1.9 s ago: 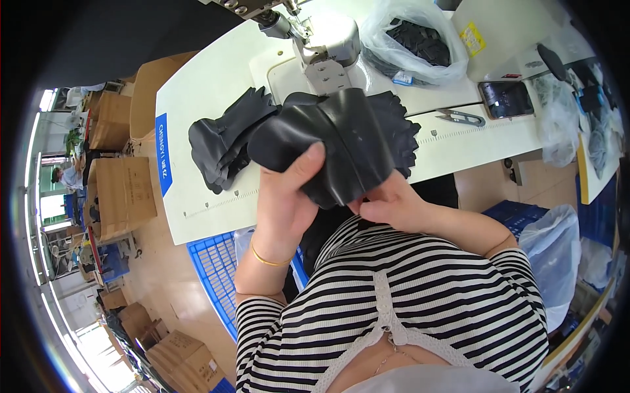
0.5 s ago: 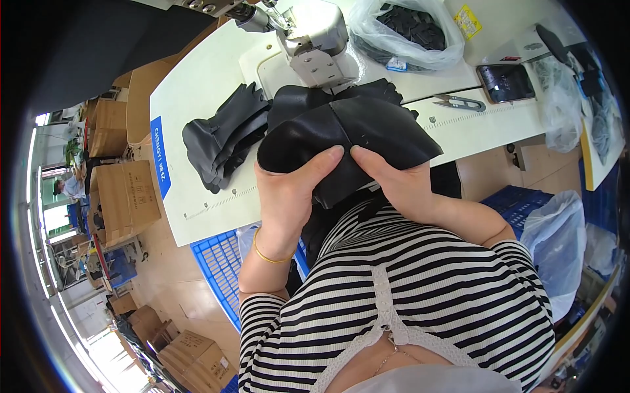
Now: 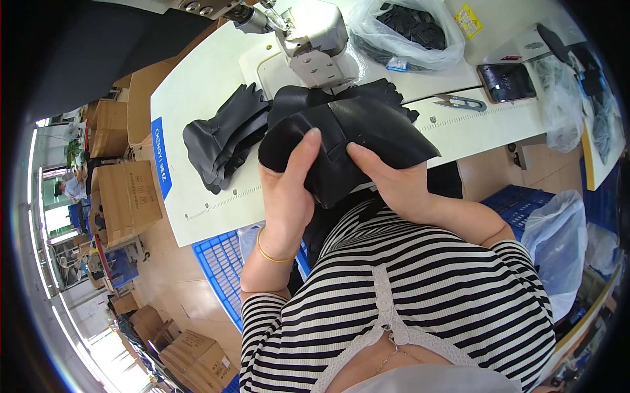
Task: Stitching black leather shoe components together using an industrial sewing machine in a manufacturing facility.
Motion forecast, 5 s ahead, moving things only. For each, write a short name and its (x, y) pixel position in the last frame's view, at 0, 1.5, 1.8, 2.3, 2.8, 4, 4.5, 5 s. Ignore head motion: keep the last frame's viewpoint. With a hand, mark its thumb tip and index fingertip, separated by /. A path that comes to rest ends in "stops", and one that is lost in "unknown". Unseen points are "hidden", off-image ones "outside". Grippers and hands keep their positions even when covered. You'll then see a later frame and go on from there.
black leather shoe panel: (343, 140) (347, 141) (348, 138) (319, 93) (307, 69) (306, 46) (301, 41) (308, 55)
small black strip: (337, 153) hidden hidden hidden hidden hidden hidden (285, 56)
left hand: (323, 140)/(310, 118) (338, 153)/(326, 122) (340, 149)/(328, 122) (300, 100)/(291, 80) (289, 77)/(282, 58) (277, 41)/(273, 33) (271, 40)/(270, 34) (283, 71)/(273, 52)
right hand: (352, 151)/(351, 131) (356, 158)/(355, 144) (356, 156)/(355, 140) (374, 67)/(365, 69) (363, 40)/(356, 45) (349, 3)/(340, 15) (340, 3)/(336, 21) (354, 25)/(346, 34)

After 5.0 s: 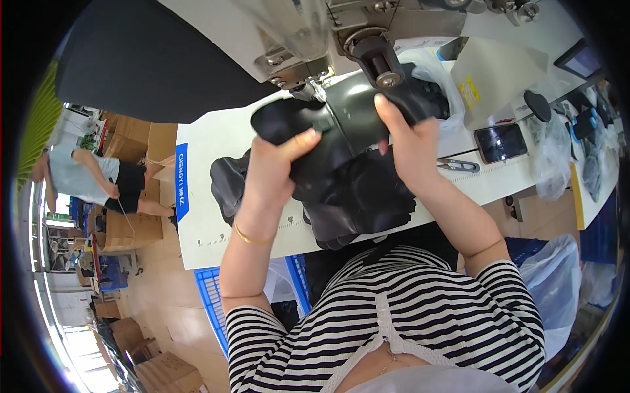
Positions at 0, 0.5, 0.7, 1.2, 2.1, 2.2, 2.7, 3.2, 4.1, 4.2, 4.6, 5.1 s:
black leather shoe panel: (340, 123) (350, 170) (350, 174) (349, 176) (349, 177) (350, 176) (351, 177) (352, 175) (347, 175) (345, 172) (332, 123) (333, 114)
small black strip: (321, 120) (342, 179) (349, 183) (350, 182) (353, 182) (354, 182) (354, 183) (354, 183) (349, 182) (347, 180) (329, 121) (323, 105)
left hand: (319, 132)/(311, 114) (339, 183)/(335, 165) (342, 184)/(338, 165) (348, 187)/(340, 166) (347, 185)/(339, 164) (348, 184)/(340, 164) (347, 187)/(339, 167) (345, 185)/(337, 165) (341, 185)/(333, 165) (338, 182)/(330, 161) (320, 125)/(318, 112) (314, 106)/(312, 95)
right hand: (377, 103)/(371, 107) (361, 178)/(357, 162) (359, 183)/(353, 170) (360, 188)/(356, 172) (363, 187)/(359, 173) (364, 186)/(360, 172) (364, 187)/(361, 174) (363, 188)/(360, 172) (359, 186)/(357, 171) (365, 178)/(361, 165) (376, 104)/(370, 110) (372, 83)/(365, 88)

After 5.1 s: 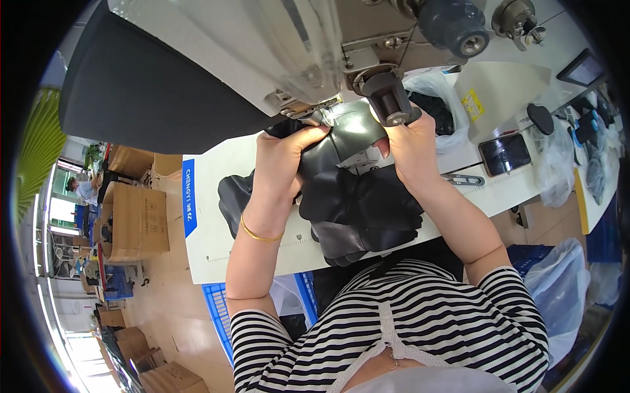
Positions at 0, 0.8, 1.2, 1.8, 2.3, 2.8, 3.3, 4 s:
black leather shoe panel: (340, 136) (335, 132) (334, 131) (339, 169) (308, 175) (259, 191) stops
black leather shoe panel: hidden hidden hidden hidden (356, 233) (356, 233) (355, 202) (354, 211)
small black strip: (330, 128) hidden hidden (336, 175) (298, 182) hidden hidden hidden
left hand: (321, 129)/(318, 118) (317, 126)/(316, 119) (309, 125)/(310, 117) (314, 170)/(308, 158) (272, 178)/(266, 168) (277, 199)/(262, 189) (319, 205)/(308, 201) (331, 225)/(330, 205)
right hand: (377, 106)/(370, 110) (373, 104)/(368, 109) (374, 104)/(368, 105) (384, 157)/(378, 155) (368, 177)/(367, 177) (377, 202)/(382, 168) (383, 184)/(384, 164) (422, 102)/(425, 100)

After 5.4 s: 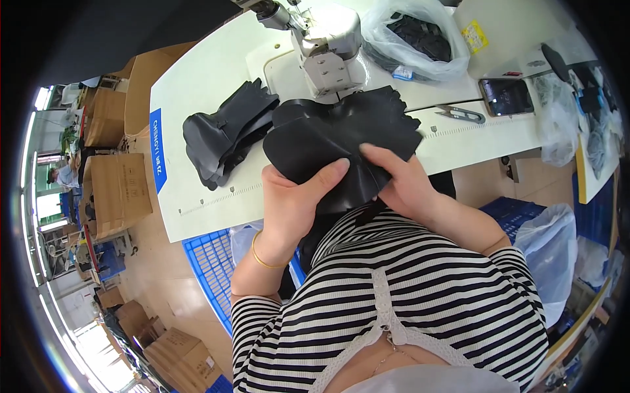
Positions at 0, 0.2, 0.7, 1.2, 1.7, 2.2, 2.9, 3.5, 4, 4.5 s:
black leather shoe panel: (343, 157) (357, 141) (360, 142) (365, 141) (367, 143) (366, 144) (352, 118) (319, 36) stops
left hand: (340, 160)/(336, 143) (339, 158)/(330, 140) (345, 153)/(335, 133) (353, 154)/(345, 136) (299, 131)/(324, 122) (353, 155)/(347, 138) (332, 126)/(326, 110) (297, 40)/(290, 31) (296, 37)/(289, 33) (289, 41)/(282, 25)
right hand: (374, 145)/(357, 136) (375, 141)/(365, 136) (366, 161)/(364, 141) (365, 166)/(364, 147) (366, 162)/(369, 145) (364, 171)/(365, 157) (390, 111)/(382, 103) (356, 15)/(357, 31) (356, 13)/(350, 23) (354, 11)/(350, 26)

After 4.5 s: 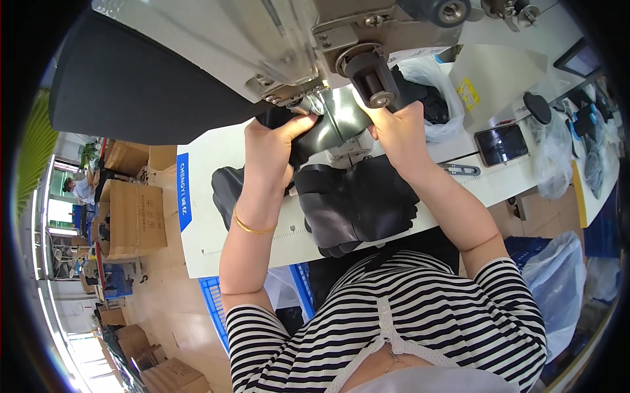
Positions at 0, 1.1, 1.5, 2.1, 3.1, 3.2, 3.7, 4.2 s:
black leather shoe panel: (334, 119) (354, 178) (360, 180) (357, 185) stops
small black strip: hidden (343, 183) (361, 190) stops
left hand: (309, 117)/(303, 102) (340, 194)/(338, 173) (352, 192)/(349, 174) (353, 194)/(349, 180) (352, 196)/(344, 180) (355, 198)/(347, 181) stops
right hand: (361, 94)/(358, 106) (373, 180)/(371, 162) (375, 189)/(373, 171) (373, 194)/(372, 174) (373, 197)/(372, 181) stops

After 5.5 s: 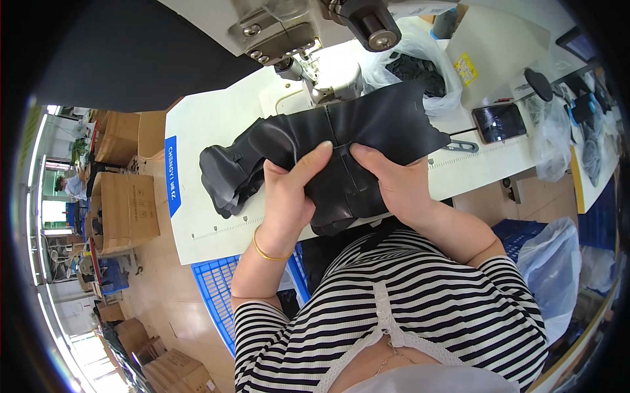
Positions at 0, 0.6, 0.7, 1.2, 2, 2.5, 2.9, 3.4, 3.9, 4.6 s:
black leather shoe panel: (338, 138) (336, 141) (335, 140) (323, 107) (321, 93) (320, 92) (316, 90) (316, 92) (314, 145) (247, 156)
small black strip: (342, 149) (344, 153) (342, 150) (321, 104) hidden hidden hidden hidden (315, 149) hidden
left hand: (327, 150)/(323, 130) (336, 160)/(328, 138) (332, 157)/(326, 136) (310, 111)/(310, 98) (302, 85)/(302, 80) (304, 84)/(302, 80) (297, 84)/(299, 79) (278, 77)/(285, 69) (285, 139)/(281, 129) (226, 157)/(218, 151)
right hand: (358, 148)/(359, 128) (356, 151)/(357, 134) (359, 144)/(358, 131) (374, 88)/(368, 86) (362, 58)/(356, 58) (363, 59)/(357, 59) (358, 59)/(355, 62) (360, 60)/(364, 67) (362, 136)/(357, 140) (351, 179)/(351, 145)

